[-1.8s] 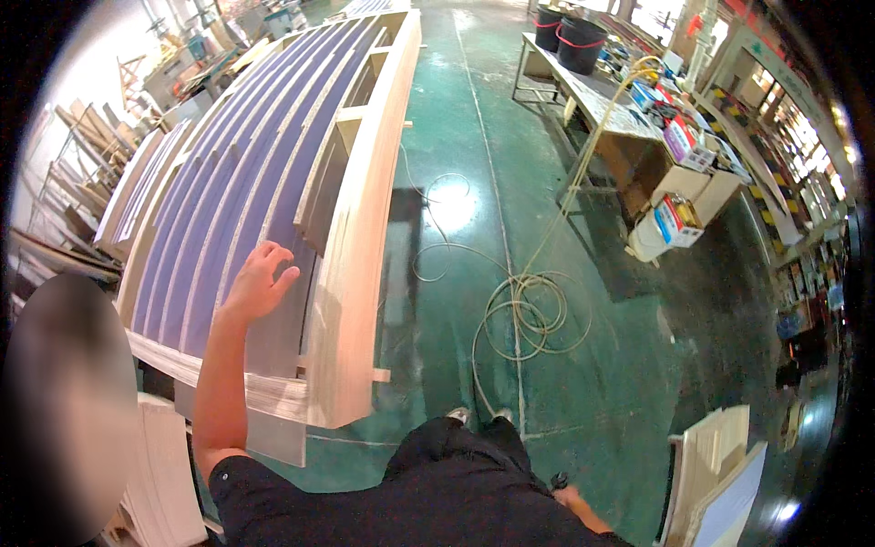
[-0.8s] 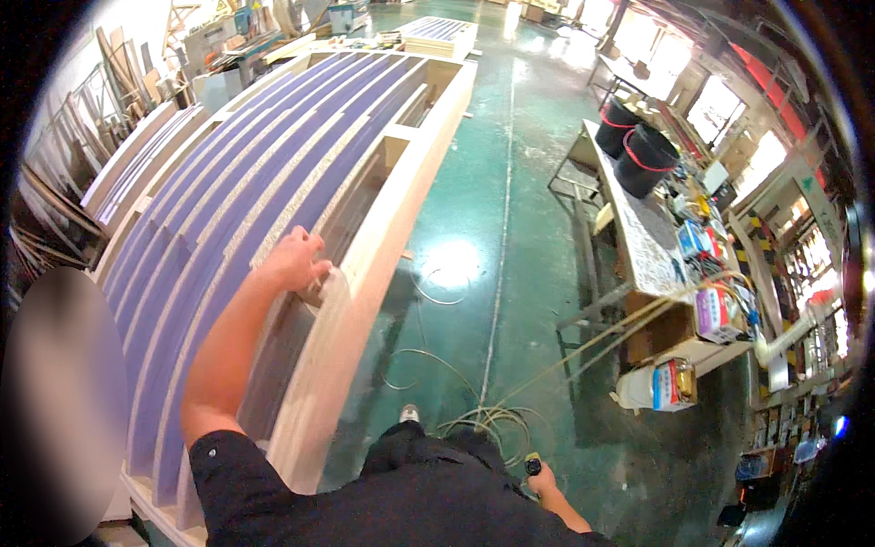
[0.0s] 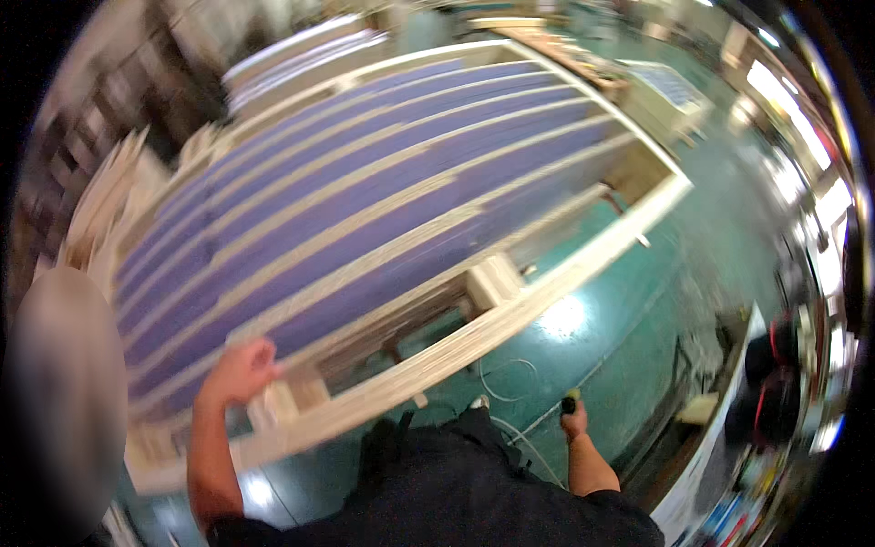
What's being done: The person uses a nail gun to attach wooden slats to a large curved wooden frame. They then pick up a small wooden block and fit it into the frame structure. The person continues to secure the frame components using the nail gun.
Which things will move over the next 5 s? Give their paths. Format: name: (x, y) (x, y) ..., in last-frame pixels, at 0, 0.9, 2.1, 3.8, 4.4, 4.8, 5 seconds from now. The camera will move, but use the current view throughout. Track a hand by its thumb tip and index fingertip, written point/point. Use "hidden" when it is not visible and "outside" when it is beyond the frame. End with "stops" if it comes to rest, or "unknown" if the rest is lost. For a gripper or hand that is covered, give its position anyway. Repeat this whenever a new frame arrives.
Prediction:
yellow pneumatic nail gun: (569, 403) (667, 391) outside (368, 222) (519, 157) (506, 157) (502, 159)
left hand: (277, 371)/(269, 358) (259, 335)/(246, 320) (254, 335)/(248, 321) (250, 336)/(242, 322) (406, 248)/(394, 234) (401, 251)/(390, 236) (401, 253)/(392, 235)
right hand: (565, 406)/(571, 396) (648, 387)/(656, 389) outside (384, 251)/(371, 214) (548, 172)/(524, 147) (535, 174)/(510, 154) (532, 177)/(508, 158)

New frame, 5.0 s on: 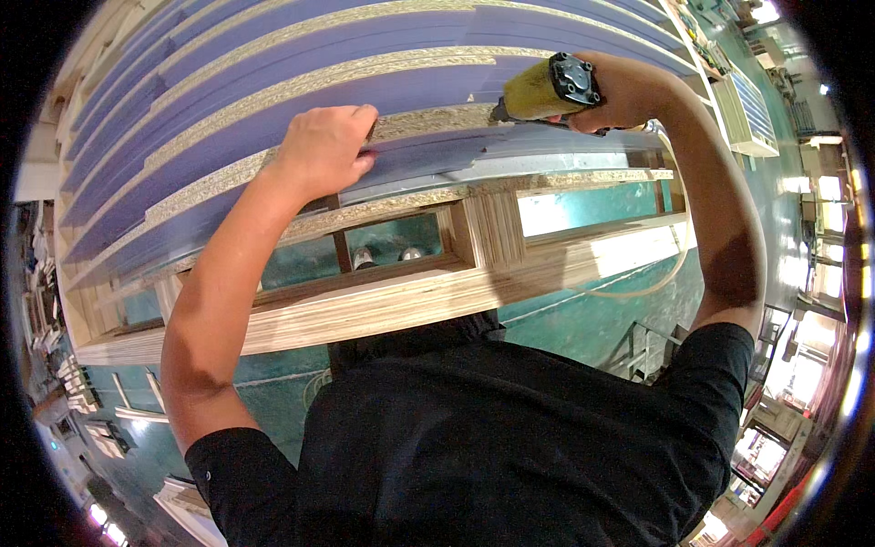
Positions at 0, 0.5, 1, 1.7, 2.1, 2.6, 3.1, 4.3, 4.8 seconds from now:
yellow pneumatic nail gun: (550, 89) (579, 50) (578, 49) (542, 421) (408, 448) (500, 467) (567, 453) (600, 450) (524, 481)
left hand: (368, 155)/(362, 128) (375, 153)/(367, 127) (399, 164)/(403, 119) (495, 209)/(533, 177) (573, 454)/(598, 448) (502, 446)/(519, 433) (544, 447)/(551, 443) (560, 345)/(554, 340) (580, 421)/(580, 416)
right hand: (578, 133)/(557, 90) (609, 77)/(583, 35) (598, 81)/(589, 44) (546, 416)/(541, 417) (395, 440)/(394, 446) (492, 466)/(492, 465) (570, 457)/(567, 462) (595, 450)/(598, 448) (525, 478)/(522, 480)

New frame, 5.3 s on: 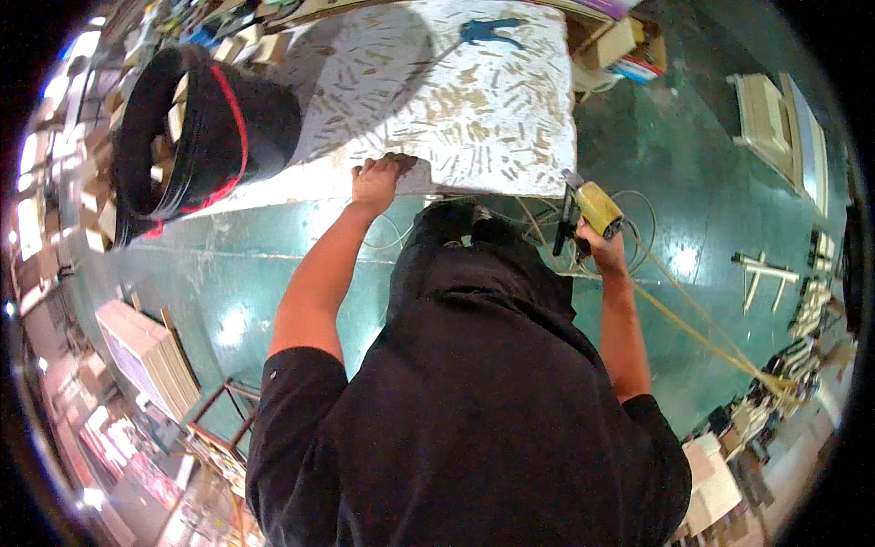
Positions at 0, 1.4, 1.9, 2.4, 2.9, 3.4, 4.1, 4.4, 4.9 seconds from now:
yellow pneumatic nail gun: (592, 211) (617, 164) (606, 165) (591, 168) (608, 173) (614, 173) (641, 201) (554, 153) (386, 245)
strip of nails: (403, 160) (630, 195) (610, 197) (583, 203) hidden hidden hidden hidden hidden
left hand: (394, 178)/(396, 167) (585, 177)/(597, 168) (568, 178)/(580, 169) (548, 178)/(562, 166) (568, 218)/(574, 165) (542, 249)/(553, 199) (583, 310)/(606, 243) (480, 170)/(501, 166) (369, 238)/(388, 210)
right hand: (578, 230)/(581, 213) (620, 195)/(588, 149) (609, 196)/(574, 150) (594, 197)/(561, 153) (608, 181)/(588, 150) (617, 188)/(595, 153) (638, 194)/(612, 164) (543, 174)/(531, 154) (396, 284)/(404, 252)

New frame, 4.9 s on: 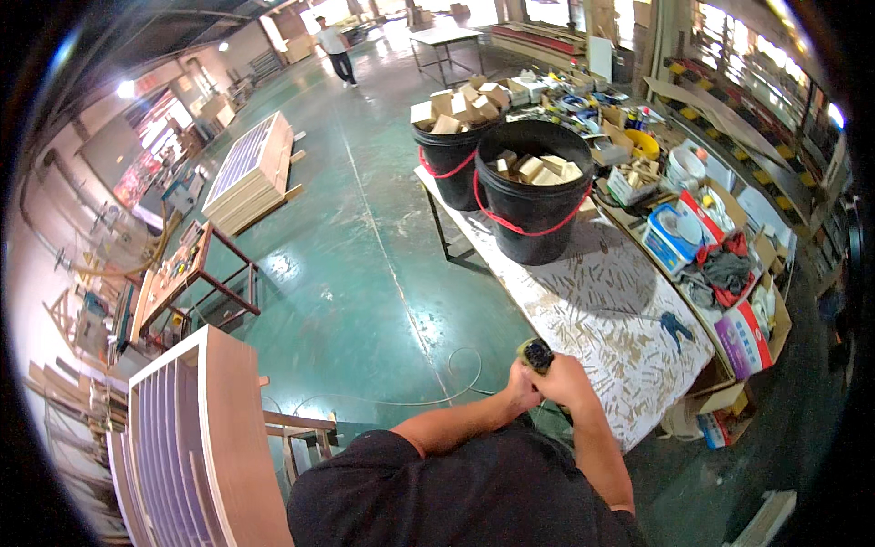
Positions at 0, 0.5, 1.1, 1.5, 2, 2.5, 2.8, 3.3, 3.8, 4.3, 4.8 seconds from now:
yellow pneumatic nail gun: (536, 357) (478, 294) (495, 319) (641, 367) (691, 462) (646, 431) (647, 401) (643, 369) (642, 367) (652, 379) (685, 381)
strip of nails: hidden (436, 346) (475, 379) (531, 392) (597, 399) (634, 384) (629, 353) (619, 329) (613, 323) (602, 315) (578, 357)
left hand: (525, 346)/(553, 346) (416, 334)/(434, 344) (472, 363)/(479, 374) (537, 399)/(542, 391) (595, 412)/(600, 411) (630, 391)/(645, 387) (627, 364)/(637, 362) (618, 339)/(628, 334) (615, 336)/(622, 327) (609, 307)/(614, 307) (592, 350)/(594, 354)
right hand: (527, 374)/(544, 368) (466, 318)/(474, 313) (479, 334)/(485, 328) (631, 364)/(633, 354) (685, 458)/(687, 440) (630, 429)/(633, 429) (623, 402)/(632, 398) (622, 370)/(634, 362) (620, 368)/(633, 355) (633, 376)/(634, 373) (666, 376)/(663, 376)

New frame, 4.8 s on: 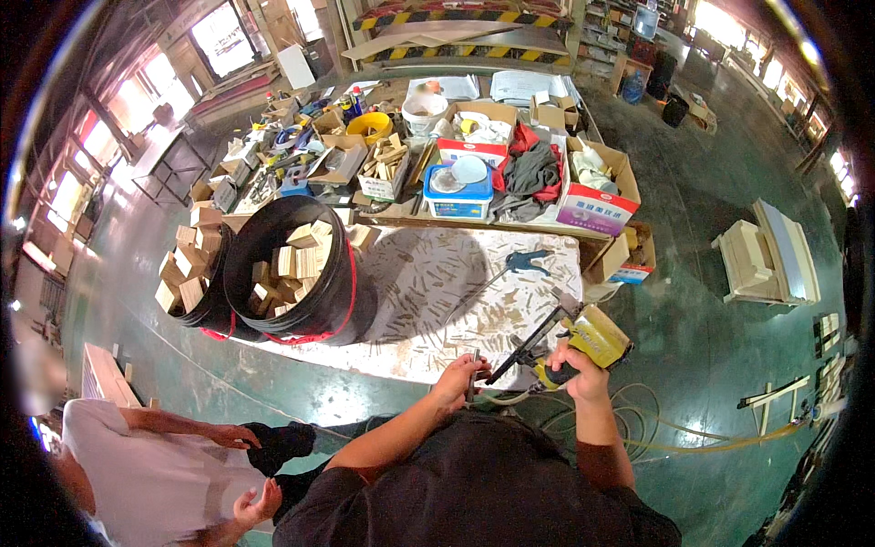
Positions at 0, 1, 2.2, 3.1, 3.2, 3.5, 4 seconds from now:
yellow pneumatic nail gun: (588, 339) (587, 343) (646, 345) (548, 427) (533, 439) (462, 501) outside
strip of nails: (473, 377) (487, 375) hidden hidden hidden hidden (562, 416)
left hand: (479, 362)/(484, 361) (484, 400)/(500, 394) (590, 395)/(582, 370) (367, 374)/(407, 352) (365, 384)/(405, 356) (482, 422)/(457, 388) (413, 446)/(412, 433)
right hand: (567, 353)/(564, 353) (565, 357)/(557, 352) (626, 337)/(619, 342) (511, 361)/(499, 342) (504, 365)/(492, 344) (471, 391)/(466, 365) (432, 412)/(439, 388)

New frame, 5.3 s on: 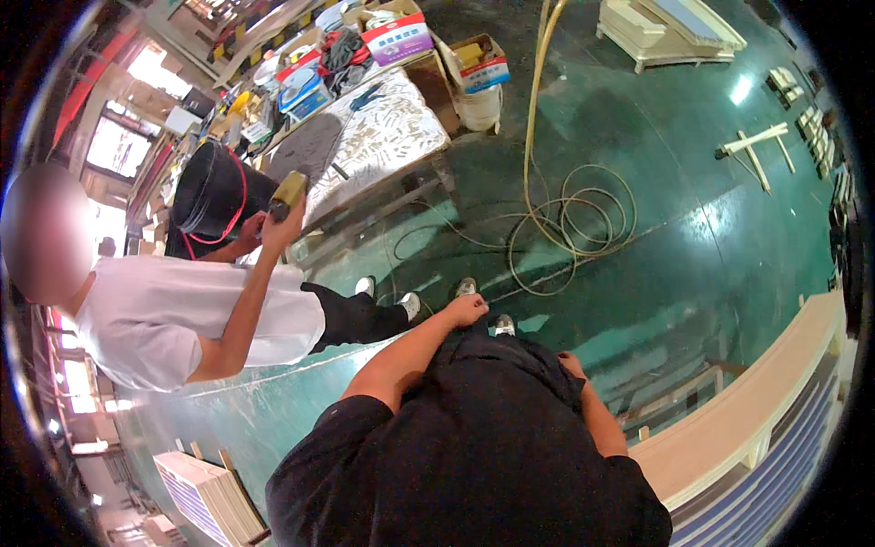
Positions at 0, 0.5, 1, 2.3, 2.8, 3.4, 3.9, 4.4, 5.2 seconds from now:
yellow pneumatic nail gun: (287, 196) (287, 196) (287, 196) (287, 196) (287, 196) (353, 90) (389, 27) (309, 13) (290, 63)
left hand: (486, 309)/(480, 309) (434, 325)/(428, 326) (428, 336)/(427, 340) (364, 234)/(366, 234) (369, 239)/(356, 215) (395, 200)/(403, 186) (435, 166)/(424, 147) (401, 145)/(390, 119) (396, 165)/(383, 158)
right hand: (558, 358)/(560, 360) (565, 337)/(564, 338) (556, 336)/(558, 336) (525, 269)/(527, 273) (486, 244)/(492, 244) (400, 195)/(395, 195) (438, 129)/(440, 131) (398, 114)/(399, 115) (376, 150)/(382, 144)

